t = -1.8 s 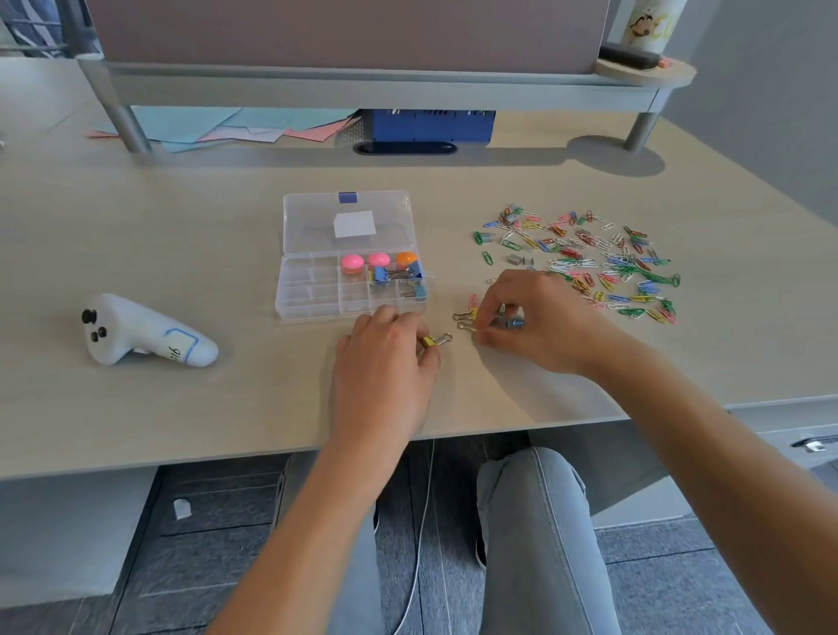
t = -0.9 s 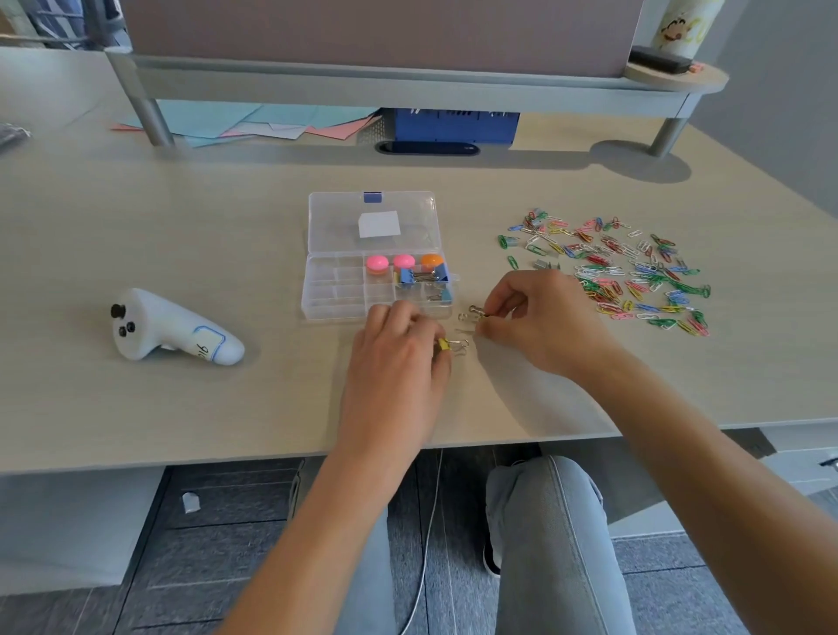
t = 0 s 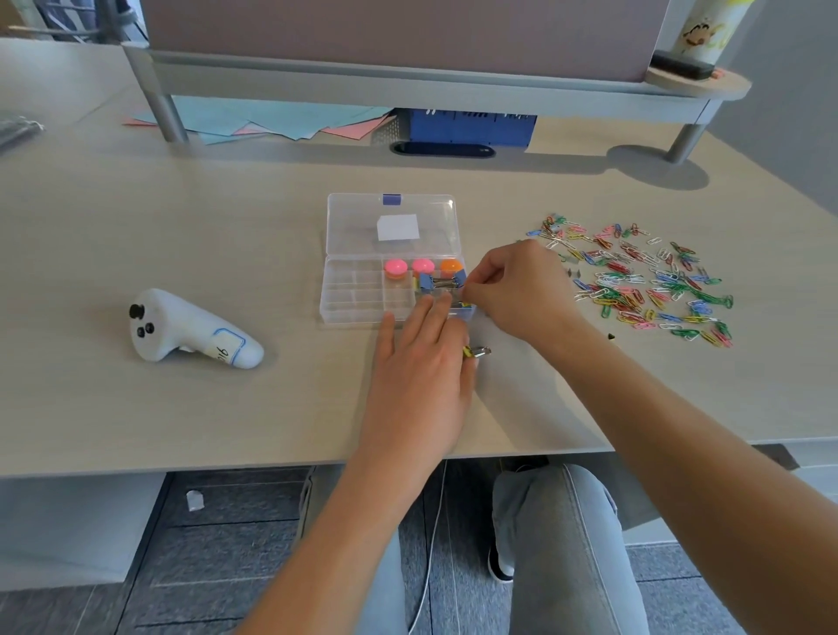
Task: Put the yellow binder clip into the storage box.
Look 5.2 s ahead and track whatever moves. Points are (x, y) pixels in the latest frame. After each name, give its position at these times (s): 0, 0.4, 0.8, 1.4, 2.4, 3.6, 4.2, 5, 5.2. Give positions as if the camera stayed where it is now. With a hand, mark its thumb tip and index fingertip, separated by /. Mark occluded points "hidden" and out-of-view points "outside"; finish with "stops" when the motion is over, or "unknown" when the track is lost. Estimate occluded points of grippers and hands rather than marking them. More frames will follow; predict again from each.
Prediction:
yellow binder clip: (470, 351) (470, 353) (456, 322) (465, 302) hidden hidden hidden hidden hidden
yellow binder clip: (509, 321) (509, 321) (509, 321) (509, 321) (509, 321) (511, 334) (436, 339) (441, 374) (440, 375)
yellow binder clip: hidden hidden hidden hidden hidden (604, 337) (466, 285) (437, 314) (436, 315)
left hand: (468, 355)/(462, 340) (468, 354)/(463, 340) (450, 329)/(451, 318) (445, 304)/(452, 298) (459, 322)/(463, 287) (516, 339)/(506, 330) (436, 346)/(425, 339) (439, 379)/(435, 369) (441, 378)/(436, 370)
right hand: (473, 291)/(471, 291) (475, 290)/(472, 291) (498, 279)/(498, 286) (510, 280)/(508, 288) (558, 301)/(543, 294) (583, 329)/(582, 321) (471, 281)/(477, 273) (441, 306)/(441, 305) (442, 309)/(443, 308)

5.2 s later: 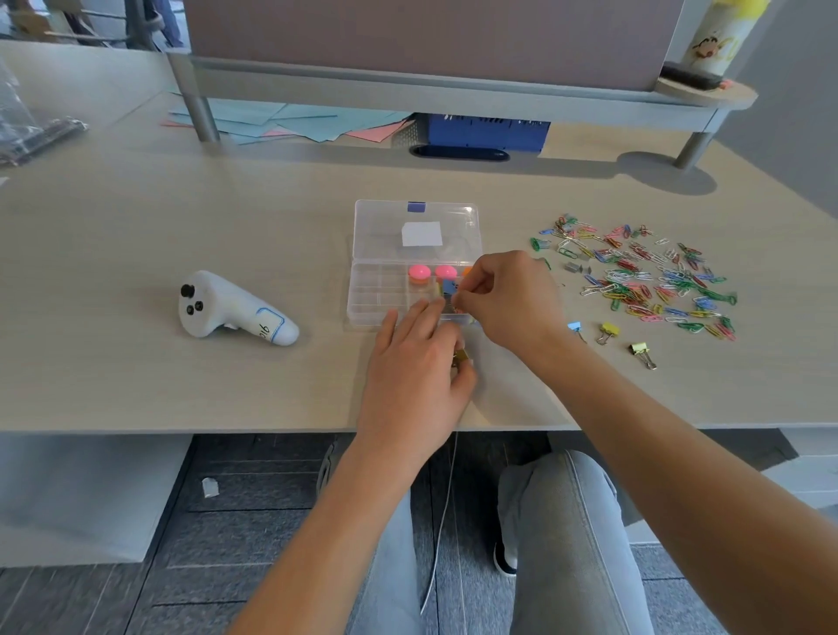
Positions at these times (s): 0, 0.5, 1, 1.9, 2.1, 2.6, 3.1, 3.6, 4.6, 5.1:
yellow binder clip: (460, 357) (459, 356) (459, 354) (464, 299) (462, 297) hidden hidden hidden hidden hidden
blue binder clip: (575, 327) (575, 327) (575, 327) (575, 327) (575, 327) (574, 326) (591, 322) (646, 326) (469, 285) (462, 292)
pale green binder clip: (561, 316) (561, 316) (561, 316) (561, 316) (561, 316) (561, 316) (561, 316) (567, 316) (445, 345) (455, 349)
left hand: (462, 359)/(456, 352) (462, 358)/(457, 349) (460, 359)/(456, 352) (461, 306)/(459, 295) (460, 300)/(460, 284) (453, 309)/(452, 309) (516, 314)/(515, 296) (570, 310)/(551, 310) (444, 353)/(441, 343) (456, 355)/(453, 345)
right hand: (462, 297)/(464, 296) (473, 293)/(463, 293) (473, 292)/(463, 291) (573, 318)/(579, 309) (583, 321)/(588, 312) (572, 321)/(573, 318) (584, 322)/(589, 317) (643, 326)/(637, 318) (478, 285)/(478, 276) (468, 298)/(464, 291)

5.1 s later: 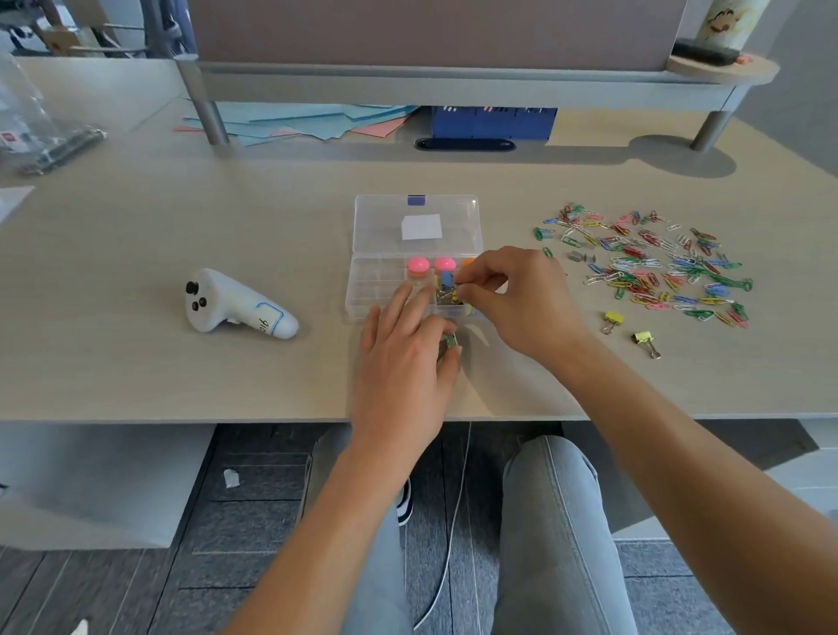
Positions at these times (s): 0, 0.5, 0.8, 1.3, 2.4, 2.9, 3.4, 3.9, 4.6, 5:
clear plastic storage box: (416, 259) (416, 259) (416, 259) (416, 259) (469, 268) stops
pale green binder clip: (450, 340) (454, 343) (455, 346) (478, 354) (481, 313) (480, 311) stops
left hand: (452, 346)/(449, 336) (457, 349)/(454, 338) (459, 350)/(455, 343) (484, 358)/(479, 352) (452, 336)/(444, 310) (451, 337)/(444, 317) (451, 337)/(443, 317) (450, 337)/(444, 317) (448, 338)/(444, 315) (450, 336)/(450, 307)
right hand: (464, 289)/(460, 282) (464, 299)/(456, 289) (469, 300)/(460, 295) (512, 315)/(493, 307) (502, 308)/(482, 299) (484, 315)/(468, 311) (482, 312)/(471, 311) (483, 308)/(473, 316) (486, 297)/(477, 305) (487, 297)/(479, 307)

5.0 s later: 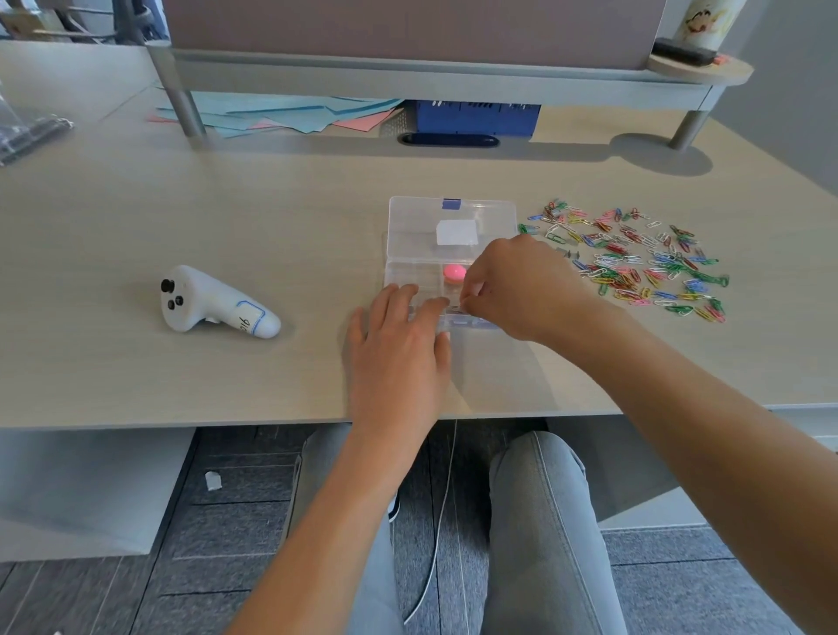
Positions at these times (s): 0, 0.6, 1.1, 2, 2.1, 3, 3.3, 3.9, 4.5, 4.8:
yellow binder clip: (600, 316) (600, 316) (600, 316) (600, 316) (600, 316) (603, 314) (599, 317) (466, 326) (452, 334) (453, 334)
yellow binder clip: (627, 336) (627, 336) (627, 336) (627, 336) (627, 336) (671, 328) (666, 307) (482, 283) (458, 300) (458, 302)
left hand: (437, 334)/(436, 304) (436, 333)/(438, 304) (436, 332)/(438, 301) (515, 342)/(518, 298) (552, 345)/(552, 308) (605, 311)/(587, 308) (599, 321)/(591, 315) (465, 335)/(463, 326) (451, 339)/(447, 334) (452, 338)/(448, 334)
right hand: (473, 294)/(465, 304) (471, 289)/(466, 295) (476, 300)/(471, 296) (614, 306)/(615, 314) (647, 322)/(642, 325) (664, 331)/(674, 322) (659, 312)/(657, 295) (483, 275)/(490, 271) (460, 292)/(466, 290) (464, 297)/(466, 293)

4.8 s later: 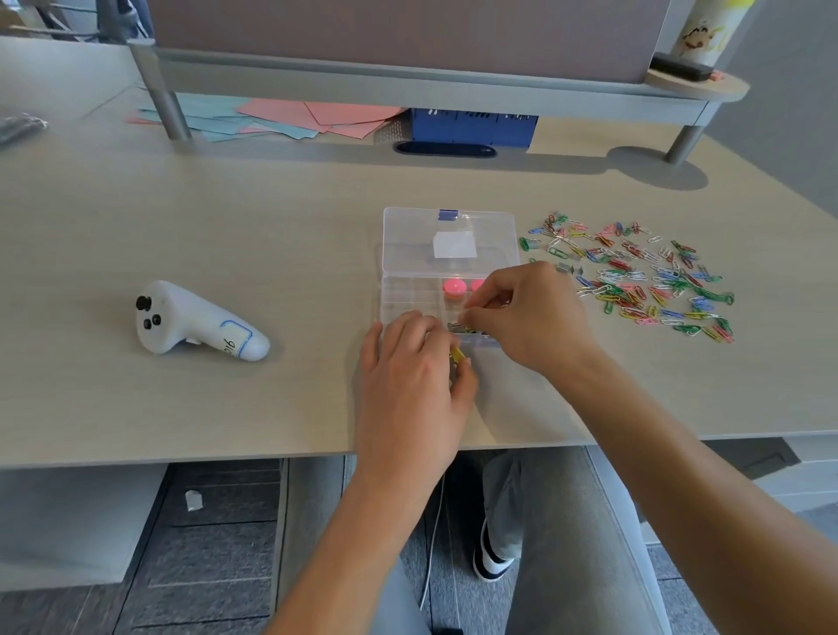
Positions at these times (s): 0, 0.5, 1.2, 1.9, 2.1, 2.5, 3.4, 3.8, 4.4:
yellow binder clip: (457, 356) (458, 336) (464, 325) (471, 324) (460, 328) (464, 328) (473, 328) (470, 327) (466, 328)
left hand: (455, 362)/(450, 356) (459, 344)/(458, 330) (475, 317)/(480, 306) (434, 347)/(441, 313) (437, 360)/(443, 321) (442, 357)/(450, 321) stops
right hand: (467, 316)/(469, 311) (497, 281)/(495, 301) (510, 288)/(502, 301) (490, 320)/(475, 313) (468, 326)/(460, 321) (462, 321)/(461, 326) (472, 312)/(466, 317) (481, 319)/(470, 318) (476, 317)/(473, 323)

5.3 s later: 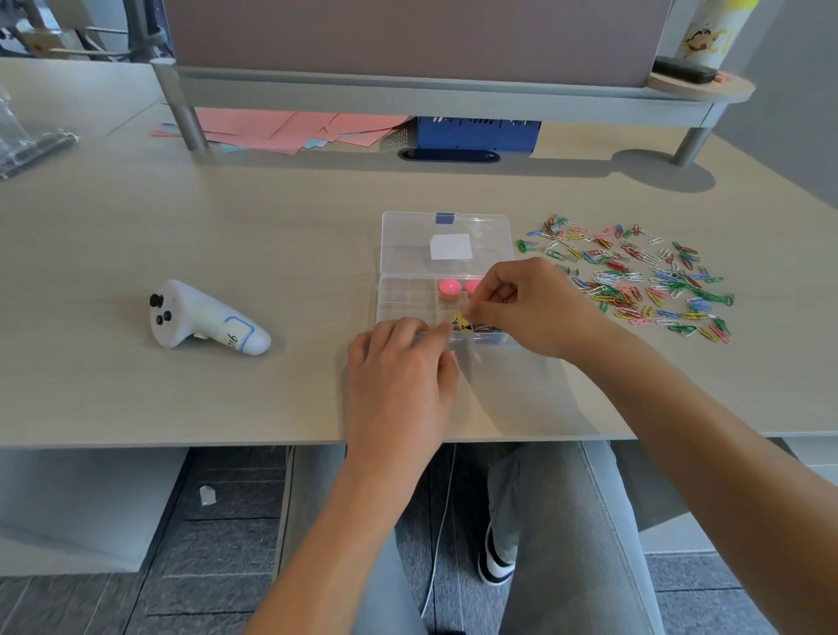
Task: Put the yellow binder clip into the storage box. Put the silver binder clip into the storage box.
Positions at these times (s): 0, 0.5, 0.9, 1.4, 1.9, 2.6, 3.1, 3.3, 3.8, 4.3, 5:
silver strip of staples: (560, 269) (560, 269) (560, 269) (560, 269) (560, 269) (560, 269) (555, 257) (551, 252) (540, 239) (536, 239) (552, 192)
silver strip of staples: hidden hidden hidden hidden hidden hidden (575, 267) (575, 267) (607, 220) (607, 243) (614, 215)
left hand: (440, 355)/(445, 325) (441, 355)/(445, 325) (441, 354)/(443, 323) (437, 355)/(440, 320) (460, 348)/(414, 297) (577, 272)/(557, 257) (553, 258)/(559, 260) (547, 235)/(546, 233) (541, 201)/(550, 205) (539, 239)/(535, 231) (547, 189)/(560, 192)
right hand: (465, 311)/(474, 309) (461, 318)/(469, 307) (461, 310)/(466, 307) (481, 290)/(480, 296) (529, 294)/(516, 286) (604, 271)/(600, 260) (574, 270)/(576, 267) (573, 271)/(578, 263) (608, 208)/(591, 205) (580, 258)/(571, 250) (623, 197)/(611, 203)

